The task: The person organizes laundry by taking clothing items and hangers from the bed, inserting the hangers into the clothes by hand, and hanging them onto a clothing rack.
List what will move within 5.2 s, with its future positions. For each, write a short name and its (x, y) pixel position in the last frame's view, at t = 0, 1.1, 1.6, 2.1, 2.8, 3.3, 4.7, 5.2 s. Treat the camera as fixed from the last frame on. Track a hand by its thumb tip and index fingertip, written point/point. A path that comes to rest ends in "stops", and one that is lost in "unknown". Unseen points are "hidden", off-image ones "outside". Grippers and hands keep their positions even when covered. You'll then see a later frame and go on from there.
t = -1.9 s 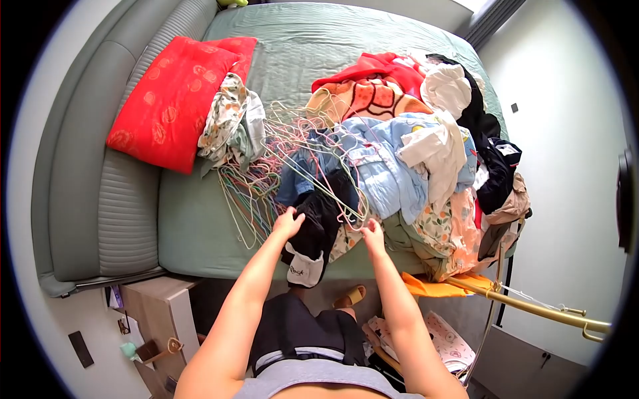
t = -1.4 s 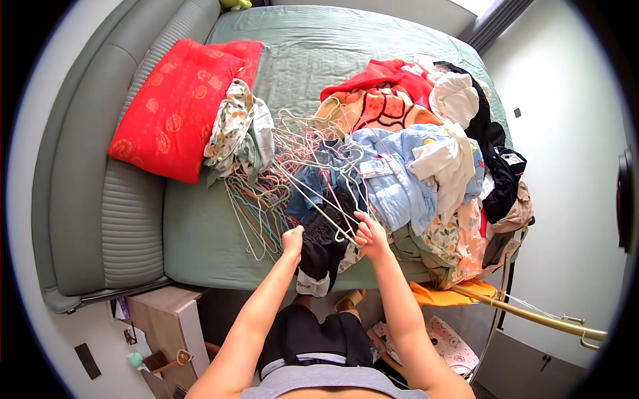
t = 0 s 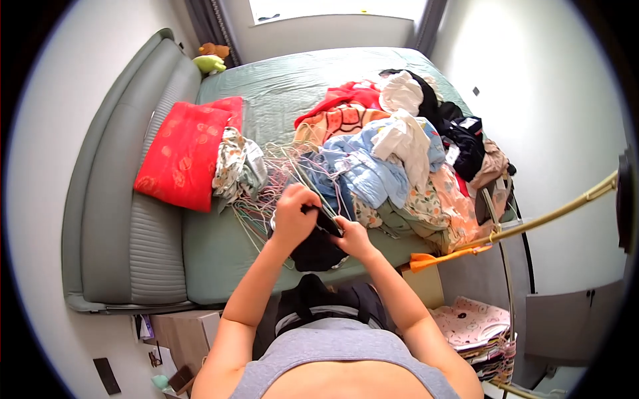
black pants with white cuffs: (318, 244) (384, 295) (406, 287) (441, 310) (432, 305) (429, 302) (449, 335) (473, 276)
pale green hanger: (319, 199) (458, 295) (444, 330) (464, 312) (474, 301) (463, 299) (466, 314) (493, 262)
left hand: (311, 207)/(315, 204) (392, 265)/(386, 265) (422, 262)/(410, 250) (456, 312)/(459, 300) (455, 294)/(452, 288) (442, 296)/(442, 289) (467, 296)/(471, 293) (479, 259)/(481, 261)
right hand: (329, 235)/(331, 223) (460, 294)/(458, 289) (452, 330)/(447, 328) (471, 304)/(467, 311) (449, 311)/(458, 304) (456, 314)/(461, 309) (462, 332)/(459, 332) (488, 268)/(484, 267)

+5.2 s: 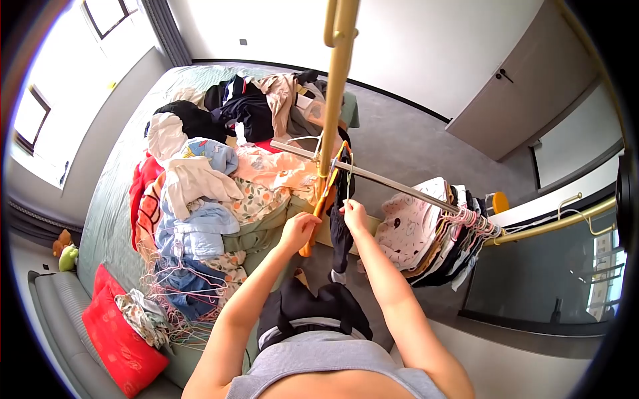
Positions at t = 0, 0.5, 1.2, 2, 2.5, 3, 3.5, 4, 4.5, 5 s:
black pants with white cuffs: (341, 221) (327, 230) (335, 198) stops
blue denim pants: (186, 287) (186, 287) (186, 287) (186, 287) (186, 287) (190, 288) (215, 290) (279, 296) (280, 292) (291, 293)
light pink hanger: hidden hidden (183, 281) (178, 288) (178, 249) (202, 266) (226, 285) (313, 280) (367, 254) (349, 311)
bunch of coral and white hangers: hidden hidden (181, 298) (164, 297) (183, 343) (171, 337) hidden hidden hidden hidden
left hand: (312, 224)/(318, 221) (273, 244)/(275, 241) (198, 312)/(198, 310) (174, 296)/(177, 294) (177, 336)/(171, 341) (172, 279)/(168, 279) (232, 307)/(225, 295) (295, 296)/(290, 282) (255, 276)/(247, 267) (276, 268)/(265, 255)
right hand: (347, 201)/(344, 202) (329, 205)/(330, 200) (222, 282)/(221, 280) (181, 282)/(186, 286) (182, 277)/(186, 278) (209, 282)/(212, 291) (227, 282)/(228, 282) (316, 291)/(315, 297) (370, 295)/(379, 295) (356, 308)/(352, 308)

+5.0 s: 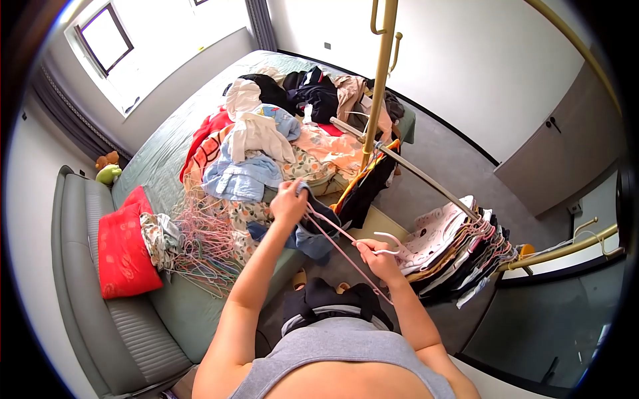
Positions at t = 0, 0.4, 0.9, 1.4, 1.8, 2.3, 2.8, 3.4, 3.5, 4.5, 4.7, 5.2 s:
blue denim pants: (308, 229) (305, 214) (323, 231) (332, 225) (323, 226) (338, 238) (399, 234) (418, 236) (421, 237) (429, 237) (437, 225) (437, 225)
light pink hanger: (351, 249) (369, 239) (386, 224) (379, 207) (335, 208) (373, 232) (428, 236) (465, 223) (465, 224) (464, 227) (463, 220) hidden
left hand: (304, 190)/(300, 179) (361, 234)/(356, 211) (367, 226)/(366, 217) (351, 200)/(350, 192) (305, 193)/(305, 187) (340, 207)/(336, 200) (382, 232)/(390, 214) (433, 241)/(437, 230) (434, 241)/(438, 231) (430, 237)/(431, 232) (409, 224)/(409, 219) (321, 180)/(322, 175)
right hand: (359, 246)/(355, 247) (368, 223)/(366, 226) (397, 229)/(411, 224) (353, 254)/(361, 250) (388, 264)/(393, 261) (384, 265)/(387, 266) (421, 256)/(419, 257) (453, 235)/(448, 235) (450, 233)/(446, 234) (448, 241)/(447, 248) (416, 220)/(417, 231) (369, 135)/(368, 139)

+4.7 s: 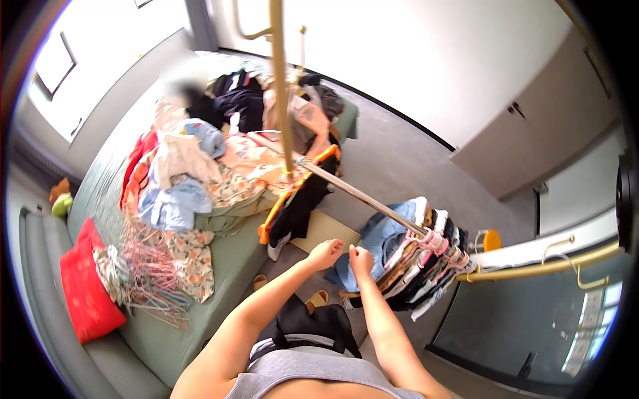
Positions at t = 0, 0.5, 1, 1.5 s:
left hand: (341, 252)/(341, 245) (240, 210)/(241, 204) (239, 190)/(241, 186) (270, 168)/(271, 166)
right hand: (351, 245)/(355, 255) (286, 154)/(287, 157) (313, 129)/(318, 137) (343, 105)/(354, 110)

